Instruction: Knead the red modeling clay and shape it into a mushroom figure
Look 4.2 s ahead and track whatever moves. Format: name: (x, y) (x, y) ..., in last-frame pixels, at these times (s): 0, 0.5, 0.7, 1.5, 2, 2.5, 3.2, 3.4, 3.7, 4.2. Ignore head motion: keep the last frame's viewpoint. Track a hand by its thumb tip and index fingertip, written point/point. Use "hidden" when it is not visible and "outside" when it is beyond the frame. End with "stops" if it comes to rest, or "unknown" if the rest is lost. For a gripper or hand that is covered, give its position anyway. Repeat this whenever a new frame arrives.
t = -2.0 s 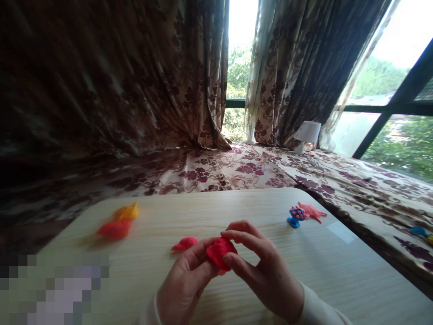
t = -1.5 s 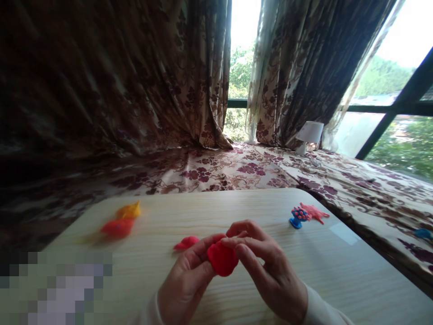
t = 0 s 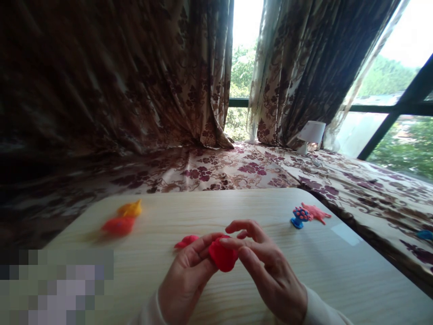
red clay mushroom: (223, 254) (223, 256) (225, 253) (229, 241) (229, 242) (230, 243) (231, 243) (229, 244) (236, 231) (229, 239)
left hand: (224, 254)/(227, 234) (223, 256)/(224, 233) (225, 254)/(222, 233) (224, 248)/(223, 235) (226, 253)/(224, 245) (225, 252)/(227, 249) (220, 254)/(226, 247) (229, 259)/(230, 255) (184, 220)/(183, 217) (193, 243)/(200, 238)
right hand: (240, 247)/(218, 242) (240, 241)/(219, 242) (243, 238)/(225, 230) (240, 226)/(230, 225) (238, 228)/(235, 232) (237, 229)/(236, 235) (238, 226)/(236, 231) (235, 230)/(235, 233) (247, 219)/(242, 220) (240, 227)/(235, 223)

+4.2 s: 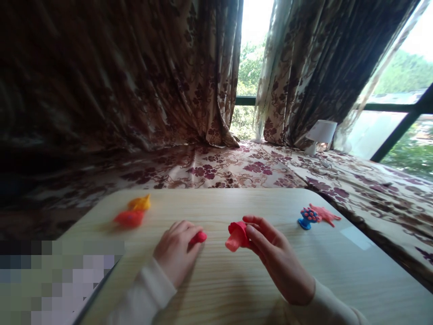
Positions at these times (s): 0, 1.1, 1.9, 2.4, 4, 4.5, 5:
red clay mushroom: (237, 236) hidden (232, 259) (232, 259) (232, 259) (232, 259) hidden
oblong red clay piece: (198, 237) (226, 255) (202, 241) (189, 238) stops
small red clay base piece: hidden hidden (253, 222) (233, 241) hidden hidden outside
left hand: (200, 238)/(207, 234) (229, 252)/(231, 254) (206, 238)/(206, 242) (201, 217)/(206, 213) unknown
right hand: (248, 224)/(243, 220) (228, 263)/(212, 249) (251, 227)/(248, 222) (234, 247)/(231, 236) outside outside (177, 313)/(166, 270)

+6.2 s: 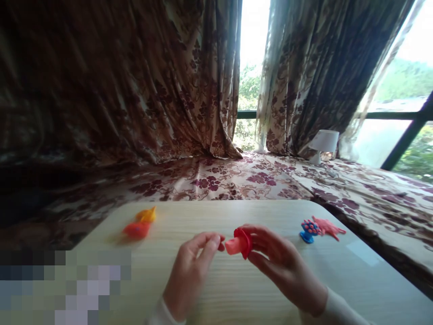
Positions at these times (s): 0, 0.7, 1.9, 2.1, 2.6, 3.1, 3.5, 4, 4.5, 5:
red clay mushroom: (239, 244) (234, 255) (234, 250) (233, 251) (232, 254) (232, 252) (229, 259) (231, 256) (235, 249) (230, 249)
left hand: (220, 235)/(227, 237) (227, 249)/(232, 260) (227, 254)/(231, 239) (221, 246)/(233, 255) (226, 250)/(231, 260) (224, 247)/(228, 251) (225, 248)/(226, 260) (211, 243)/(223, 247) (226, 261)/(228, 241) (236, 260)/(241, 249)
right hand: (250, 252)/(243, 232) (247, 263)/(232, 250) (247, 260)/(234, 244) (247, 260)/(234, 243) (245, 262)/(231, 247) (245, 262)/(233, 247) (242, 267)/(226, 250) (245, 266)/(229, 249) (246, 259)/(237, 236) (244, 265)/(231, 238)

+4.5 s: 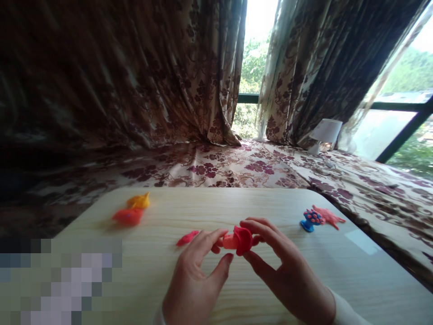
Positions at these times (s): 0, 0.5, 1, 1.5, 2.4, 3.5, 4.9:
left hand: (226, 251)/(229, 231) (239, 252)/(244, 240) (236, 259)/(237, 252) (237, 254)/(241, 249) (218, 232)/(241, 237) (234, 249)/(231, 237) (234, 256)/(233, 233)
right hand: (249, 250)/(242, 227) (248, 257)/(235, 229) (248, 254)/(233, 237) (256, 246)/(241, 227) (249, 245)/(240, 228) (240, 247)/(235, 236) (246, 234)/(236, 238)

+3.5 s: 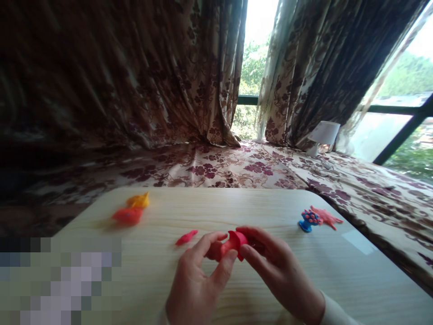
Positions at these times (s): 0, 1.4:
right hand: (239, 245)/(234, 235) (245, 233)/(234, 237)

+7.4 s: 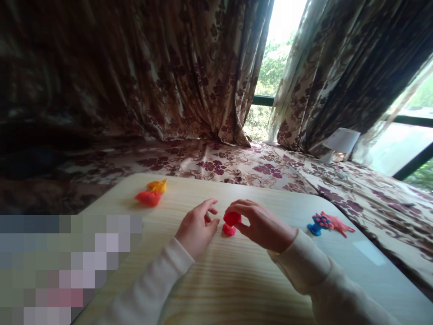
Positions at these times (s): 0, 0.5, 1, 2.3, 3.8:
red clay mushroom: (232, 219) (234, 219) (235, 219) (238, 202) (230, 207)
small red clay base piece: (229, 230) (229, 229) (229, 228) (230, 212) (218, 204)
left hand: (216, 218)/(219, 202) (230, 232)/(219, 195) (229, 230)/(221, 196) (229, 215)/(224, 204) (221, 202)/(215, 201)
right hand: (234, 221)/(226, 220) (238, 222)/(231, 220) (239, 222)/(232, 219) (243, 207)/(235, 190) (237, 215)/(221, 204)

